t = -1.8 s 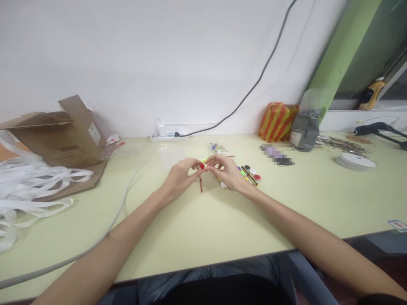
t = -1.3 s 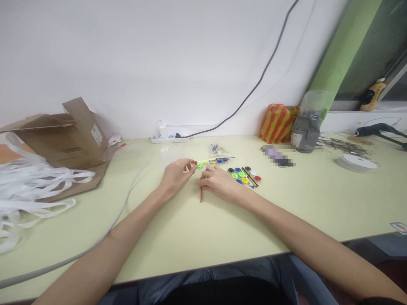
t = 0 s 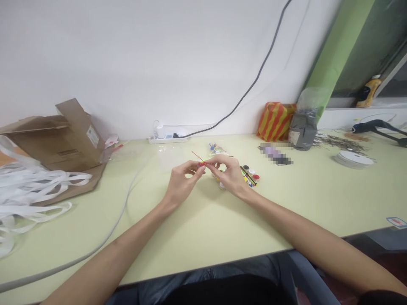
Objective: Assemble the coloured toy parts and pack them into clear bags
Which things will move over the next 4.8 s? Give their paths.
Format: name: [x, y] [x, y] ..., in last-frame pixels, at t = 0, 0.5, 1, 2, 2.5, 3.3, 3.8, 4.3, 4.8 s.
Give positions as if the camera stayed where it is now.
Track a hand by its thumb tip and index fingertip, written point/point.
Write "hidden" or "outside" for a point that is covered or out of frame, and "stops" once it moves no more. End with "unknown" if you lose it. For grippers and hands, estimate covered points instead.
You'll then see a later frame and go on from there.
left hand: [207, 168]/[206, 167] [215, 168]/[215, 169] [207, 165]/[206, 166] [183, 161]/[184, 152] [183, 161]/[186, 154] [184, 161]/[189, 157] [185, 162]/[190, 161] [184, 165]/[191, 166] [194, 172]/[202, 175]
right hand: [207, 164]/[205, 165] [210, 166]/[210, 168] [211, 163]/[204, 155] [208, 164]/[208, 164] [205, 166]/[206, 165] [212, 167]/[215, 163] [213, 163]/[215, 162] [219, 161]/[219, 161] [218, 170]/[215, 173]

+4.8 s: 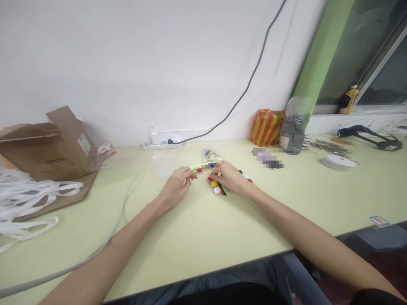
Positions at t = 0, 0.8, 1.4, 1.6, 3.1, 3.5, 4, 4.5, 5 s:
clear plastic bag: [163, 164] [163, 164] [165, 164] [180, 152] [209, 161] [201, 163] [208, 177] [203, 187] [186, 176]
left hand: [189, 178]/[197, 181] [177, 176]/[185, 177] [174, 172]/[175, 167] [180, 167]/[189, 156] [198, 181]/[207, 169] [181, 166]/[187, 163] [188, 172]/[199, 169] [199, 188]/[212, 167] [188, 179]/[192, 154]
right hand: [213, 176]/[210, 178] [224, 165]/[219, 165] [229, 161]/[223, 163] [228, 157]/[221, 156] [224, 157]/[224, 160] [218, 165]/[215, 162] [205, 190]/[189, 182] [199, 201]/[190, 197] [226, 158]/[223, 160]

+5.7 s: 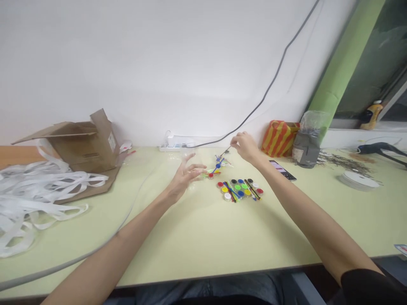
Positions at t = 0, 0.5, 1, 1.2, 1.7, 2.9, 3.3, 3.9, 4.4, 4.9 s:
black disc-and-stick toy: [221, 158] [208, 142] [206, 192] stops
blue disc-and-stick toy: [218, 166] [218, 166] [218, 166] [218, 166] [220, 160] [207, 191] stops
yellow disc-and-stick toy: [217, 172] [217, 172] [217, 172] [217, 172] [217, 172] [217, 172] [217, 172] [210, 136] [205, 186] [205, 186]
clear plastic bag: [196, 180] [197, 185] [200, 189] stops
left hand: [201, 170]/[196, 154] [204, 178]/[209, 165] [207, 183]/[213, 169] [205, 180]/[213, 169] [206, 180]/[214, 169] [208, 182]/[214, 168] stops
right hand: [234, 144]/[231, 148] [216, 129]/[213, 133] [219, 147]/[215, 148] [221, 164]/[224, 164] [222, 161]/[221, 161] [217, 158]/[213, 159] [227, 172]/[224, 169] [218, 130]/[215, 132] [209, 151]/[204, 155] [219, 168]/[219, 169]

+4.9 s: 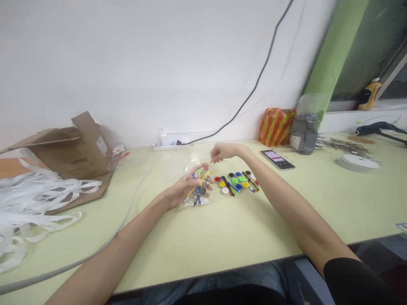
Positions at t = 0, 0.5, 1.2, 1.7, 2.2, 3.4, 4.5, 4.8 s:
red toy disc: hidden [196, 146] [199, 194] [193, 192] [194, 196] [199, 190] hidden hidden
red toy stick: [209, 164] [195, 147] [199, 195] [192, 192] [194, 198] [201, 194] hidden hidden
black disc-and-stick toy: [202, 191] [202, 192] [205, 192] [204, 193] [205, 194] [208, 184] stops
green disc-and-stick toy: [199, 172] [199, 172] [199, 172] [204, 138] [194, 176] [192, 182] [189, 176] [192, 177]
white disc-and-stick toy: hidden hidden hidden hidden hidden [200, 170] [207, 129] [199, 158]
left hand: [202, 182]/[209, 165] [203, 184]/[210, 166] [203, 186]/[210, 167] [204, 186]/[210, 167] [203, 185]/[210, 181] [195, 170]/[209, 165] [207, 183]/[206, 177] [208, 185]/[207, 176]
right hand: [215, 163]/[215, 164] [203, 134]/[204, 139] [211, 170]/[210, 170] [212, 133]/[210, 138] [197, 164]/[195, 169] [191, 157]/[192, 158] [215, 126]/[213, 130] [201, 148]/[199, 152]

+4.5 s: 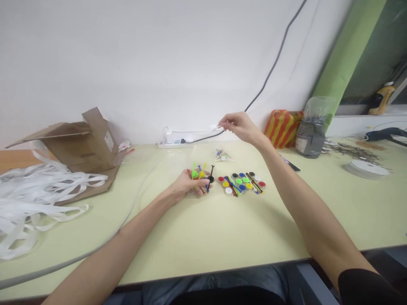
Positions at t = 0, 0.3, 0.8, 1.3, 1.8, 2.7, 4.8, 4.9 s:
red toy disc: hidden hidden [200, 189] [200, 185] [201, 189] [208, 198] hidden hidden
red toy stick: hidden hidden [202, 191] [205, 192] [205, 195] [211, 204] hidden hidden
black disc-and-stick toy: [211, 179] [213, 181] [214, 183] [214, 184] [213, 189] [222, 194] hidden [247, 155]
blue disc-and-stick toy: hidden hidden hidden [209, 185] [210, 190] [216, 197] hidden hidden
yellow disc-and-stick toy: [202, 175] [204, 175] [205, 177] [206, 180] [208, 182] [213, 189] hidden hidden
green disc-and-stick toy: [195, 174] [197, 175] [198, 176] [198, 174] [198, 181] [205, 188] hidden [238, 153]
white disc-and-stick toy: [213, 128] [205, 157] [214, 164] [212, 176] [214, 180] [219, 186] hidden hidden
clear plastic bag: [202, 178] [204, 179] [205, 179] [205, 182] [206, 184] [212, 192] hidden [242, 154]
left hand: [211, 182]/[210, 176] [212, 184]/[212, 175] [213, 182]/[212, 175] [209, 176]/[211, 173] [201, 164]/[208, 167] [201, 166]/[202, 171] [187, 161]/[190, 161] [187, 161]/[190, 161]
right hand: [222, 125]/[219, 129] [207, 147]/[205, 150] [217, 154]/[214, 156] [206, 154]/[214, 154] [216, 163]/[219, 170] [224, 166]/[222, 165] unknown

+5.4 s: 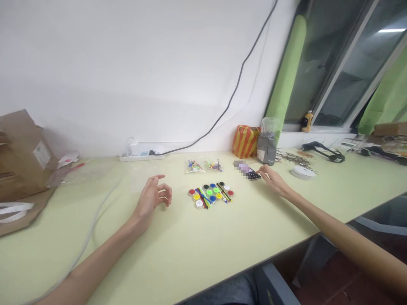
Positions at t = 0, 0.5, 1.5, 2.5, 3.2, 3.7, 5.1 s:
red toy disc: [191, 191] [191, 191] [191, 191] [186, 193] [182, 196] [180, 195] [180, 199]
left hand: [163, 177]/[166, 178] [163, 177]/[169, 179] [161, 187]/[164, 185] [188, 200]/[186, 189] [183, 201]/[182, 203] [182, 200]/[180, 201] [182, 203]/[180, 204]
right hand: [260, 173]/[259, 174] [259, 163]/[257, 163] [229, 171]/[224, 170] [188, 193]/[187, 195] [201, 191]/[201, 193] [251, 165]/[249, 168] [206, 193]/[208, 195]

